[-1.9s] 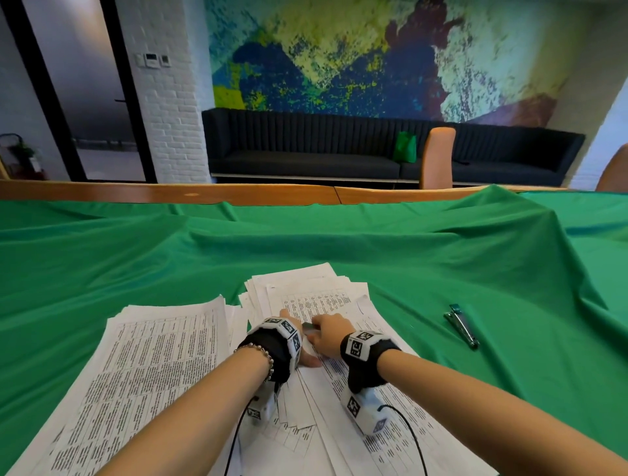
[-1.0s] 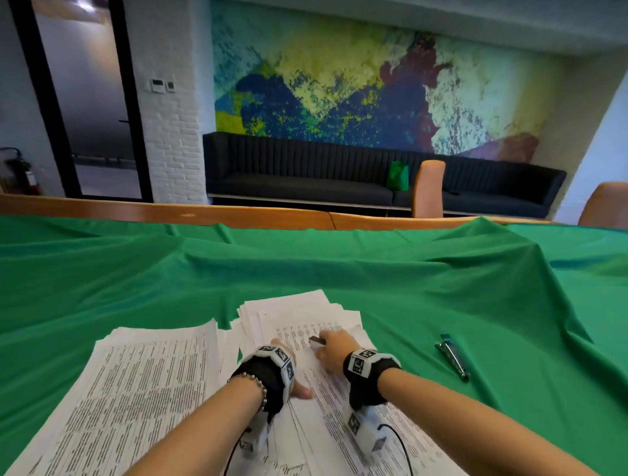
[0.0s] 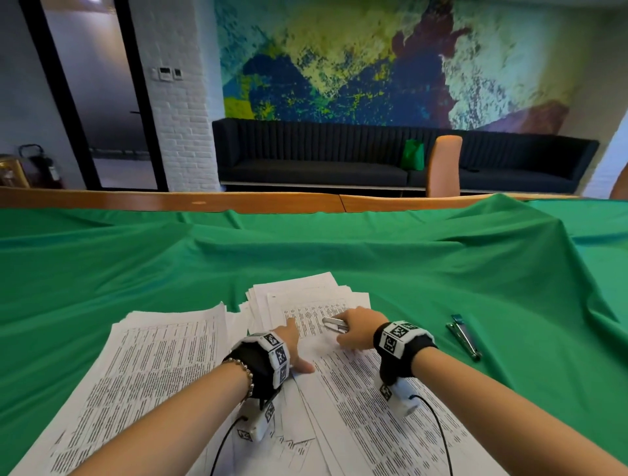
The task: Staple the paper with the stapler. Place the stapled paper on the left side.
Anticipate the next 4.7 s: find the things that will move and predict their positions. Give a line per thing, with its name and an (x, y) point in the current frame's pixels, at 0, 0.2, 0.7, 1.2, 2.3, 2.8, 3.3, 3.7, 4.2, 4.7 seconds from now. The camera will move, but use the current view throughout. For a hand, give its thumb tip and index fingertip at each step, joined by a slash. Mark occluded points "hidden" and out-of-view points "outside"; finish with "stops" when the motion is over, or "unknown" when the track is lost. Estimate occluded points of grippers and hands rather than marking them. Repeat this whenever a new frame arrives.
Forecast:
small metal stapler: (336, 325) (324, 332) (350, 319) hidden (404, 318) (357, 327) (339, 328) stops
set of printed sheets: (383, 412) (377, 408) (380, 403) (388, 394) (370, 407) (193, 390) (173, 379) stops
set of printed sheets: (312, 312) (312, 312) (312, 312) (312, 312) (312, 312) (312, 312) (312, 312) (312, 312) (324, 354) (321, 341)
left hand: (314, 369)/(291, 328) (313, 368)/(291, 333) (314, 368)/(295, 335) (316, 368)/(297, 341) (310, 312)/(312, 312) (172, 287)/(166, 293) (203, 296)/(203, 281) (269, 304)/(265, 302) (284, 299)/(272, 300) (278, 289)/(269, 288)
right hand: (341, 337)/(331, 330) (324, 344)/(310, 329) (349, 331)/(343, 317) (405, 335)/(402, 325) (397, 323)/(405, 330) (349, 339)/(362, 338) (325, 360)/(342, 341) (329, 358)/(341, 338) (331, 358)/(342, 341) (326, 348)/(340, 339)

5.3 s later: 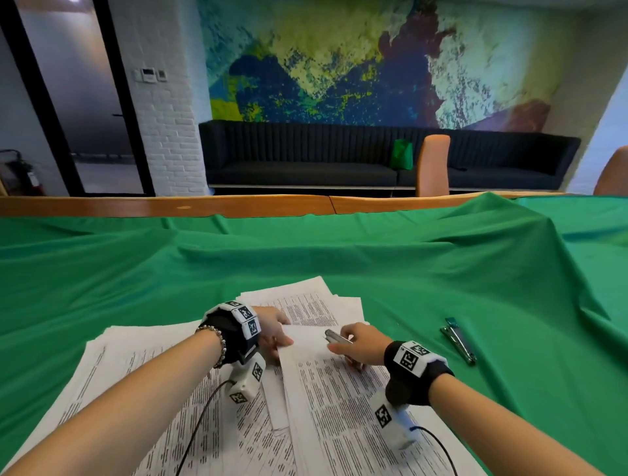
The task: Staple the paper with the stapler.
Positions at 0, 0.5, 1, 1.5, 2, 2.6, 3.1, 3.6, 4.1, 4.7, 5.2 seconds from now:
small metal stapler: (338, 339) (325, 361) (318, 360) (312, 360) (311, 356) (320, 345) (313, 354) (306, 353) (307, 354) (301, 349) (299, 348)
set of printed sheets: (348, 407) (367, 430) (360, 435) (357, 432) (355, 426) (361, 422) (366, 425) (362, 425) (368, 422) (372, 416) (373, 418)
left hand: (290, 345)/(289, 339) (306, 382)/(294, 337) (315, 391)/(281, 366) (299, 389)/(276, 371) (308, 382)/(285, 364) (307, 388)/(286, 352) (310, 390)/(279, 360) (299, 377)/(284, 352) (291, 384)/(278, 355) (280, 385)/(266, 353) (268, 379)/(265, 349)
right hand: (328, 344)/(341, 348) (322, 361)/(328, 363) (315, 360)/(322, 366) (312, 358)/(322, 365) (306, 357)/(320, 367) (317, 345)/(322, 352) (311, 356)/(320, 363) (308, 355)/(318, 365) (306, 354)/(316, 360) (297, 349)/(313, 363) (302, 347)/(308, 356)

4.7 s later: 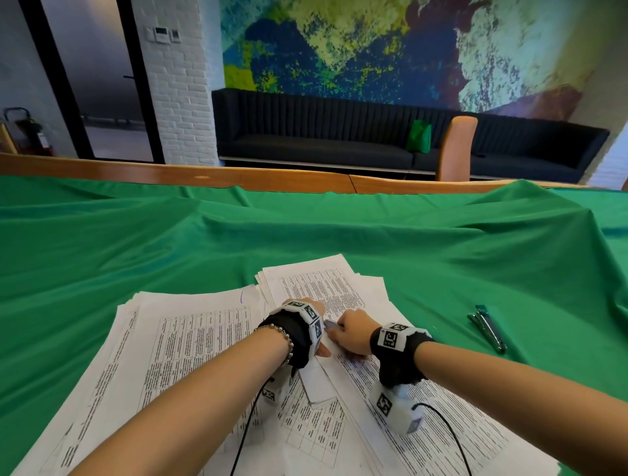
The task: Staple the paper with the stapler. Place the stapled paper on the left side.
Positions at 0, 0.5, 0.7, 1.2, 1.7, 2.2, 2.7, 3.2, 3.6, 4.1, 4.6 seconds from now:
small metal stapler: (332, 326) (329, 325) (334, 317) (398, 311) (426, 304) (420, 317) (406, 354) (339, 336) (346, 331) (455, 312) (448, 304)
set of printed sheets: (412, 398) (416, 400) (419, 397) (416, 397) (425, 397) (429, 403) (426, 403) (421, 400) (407, 390) (421, 383) (429, 391)
left hand: (310, 360)/(297, 328) (298, 354)/(295, 324) (318, 359)/(301, 319) (329, 356)/(307, 321) (329, 358)/(319, 328) (321, 339)/(319, 327) (330, 356)/(307, 335) (326, 356)/(305, 332) (328, 355)/(310, 334) (331, 355)/(309, 331) (327, 353)/(320, 332)
right hand: (328, 326)/(343, 341) (332, 325)/(337, 334) (332, 319)/(340, 330) (392, 322)/(394, 317) (423, 311)/(424, 314) (422, 326)/(420, 322) (401, 357)/(384, 342) (320, 346)/(317, 313) (325, 338)/(326, 310) (451, 321)/(454, 325) (441, 314)/(445, 317)

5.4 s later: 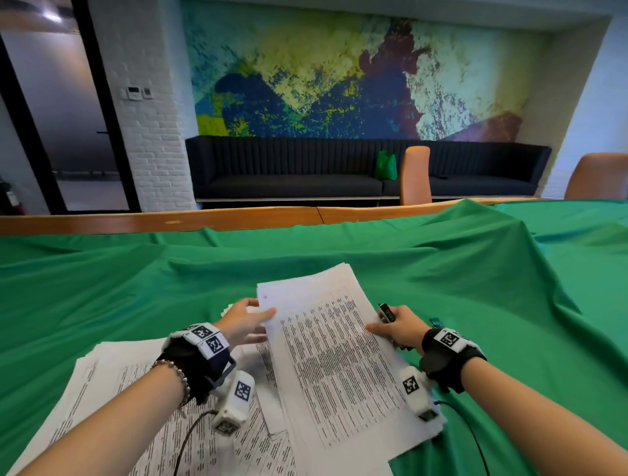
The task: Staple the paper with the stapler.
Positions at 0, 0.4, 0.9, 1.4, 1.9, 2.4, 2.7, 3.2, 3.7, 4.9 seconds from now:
small metal stapler: (388, 314) (358, 304) (327, 334) (332, 349) (328, 347) (329, 347) (334, 343) (348, 341) (310, 356) (296, 358)
set of printed sheets: (339, 363) (270, 355) (143, 394) stops
set of printed sheets: (283, 320) (283, 320) (283, 320) (283, 320) (290, 357) (292, 362) (295, 356) (346, 398) (354, 418) (351, 406)
left hand: (276, 310)/(268, 307) (228, 331)/(227, 318) (115, 361)/(81, 337) (236, 318)/(226, 314) (243, 311)/(233, 306) (244, 297)/(238, 295) (250, 294)/(245, 286) (283, 340)/(279, 334) (290, 373)/(279, 345) (291, 385)/(270, 362)
right hand: (366, 327)/(380, 330) (337, 310)/(347, 318) (308, 353)/(327, 317) (311, 374)/(329, 330) (308, 371)/(330, 319) (311, 370)/(331, 321) (320, 361)/(331, 327) (341, 344)/(342, 347) (309, 360)/(317, 359) (295, 355)/(301, 361)

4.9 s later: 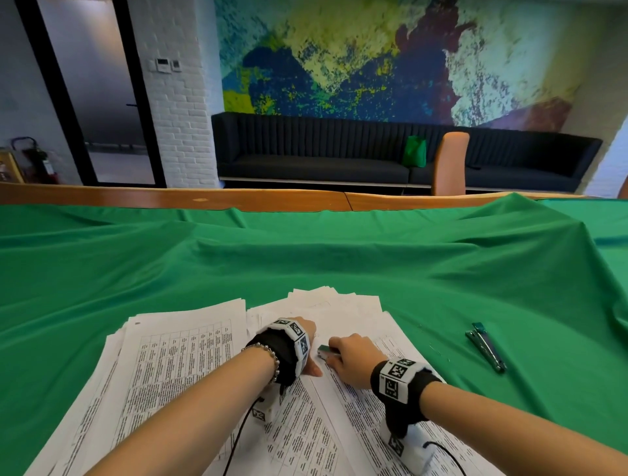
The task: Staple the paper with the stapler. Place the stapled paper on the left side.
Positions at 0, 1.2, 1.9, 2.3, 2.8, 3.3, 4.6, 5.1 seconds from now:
small metal stapler: (328, 352) (321, 347) (332, 339) (362, 328) (337, 328) (401, 314) (398, 287) (368, 317)
set of printed sheets: (383, 407) (383, 403) (393, 409) (391, 404) (385, 400) (393, 399) (330, 325) (158, 398)
left hand: (322, 380)/(300, 353) (306, 364)/(293, 345) (322, 367)/(302, 338) (330, 375)/(296, 349) (321, 376)/(299, 352) (319, 372)/(297, 351) (289, 298)/(284, 290) (132, 332)/(128, 318)
right hand: (328, 350)/(333, 356) (321, 346)/(327, 351) (329, 338)/(334, 350) (353, 341)/(361, 337) (323, 336)/(330, 314) (373, 318)/(403, 325) (372, 299)/(380, 301) (354, 333)/(368, 321)

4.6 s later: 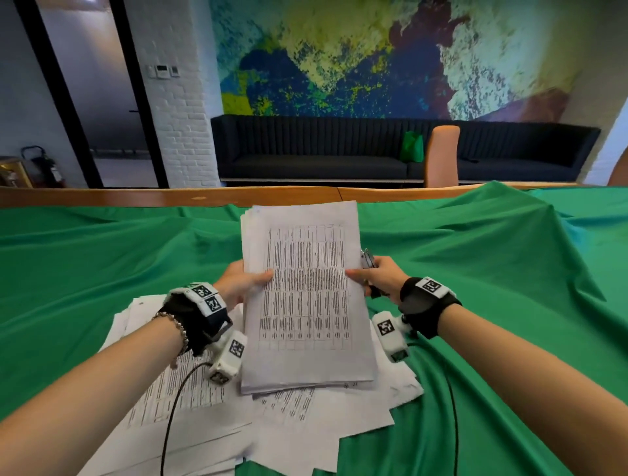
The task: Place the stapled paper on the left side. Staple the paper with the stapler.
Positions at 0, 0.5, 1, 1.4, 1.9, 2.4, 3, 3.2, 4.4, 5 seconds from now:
small metal stapler: (369, 263) (347, 294) (335, 310) (346, 309) (363, 302) (325, 317) (318, 329) (320, 332) (300, 325) (304, 314)
set of printed sheets: (306, 294) (159, 360) (144, 350) stops
set of printed sheets: (289, 412) (289, 412) (289, 412) (297, 362) (324, 361) (352, 376) (367, 378) (371, 383) (390, 375) (384, 379)
left hand: (273, 276)/(269, 269) (136, 308)/(133, 297) (265, 308)/(259, 294) (278, 319)/(259, 315) (289, 316)/(275, 317) (296, 339)/(295, 331) (290, 314)/(282, 310) (293, 330)/(285, 317) (294, 342)/(284, 327) (292, 349)/(273, 323)
right hand: (346, 274)/(353, 276) (333, 307)/(348, 298) (313, 334)/(335, 305) (324, 334)/(343, 297) (340, 326)/(358, 290) (324, 321)/(333, 322) (318, 334)/(324, 332) (317, 333)/(329, 334) (300, 325)/(303, 332) (305, 319)/(307, 319)

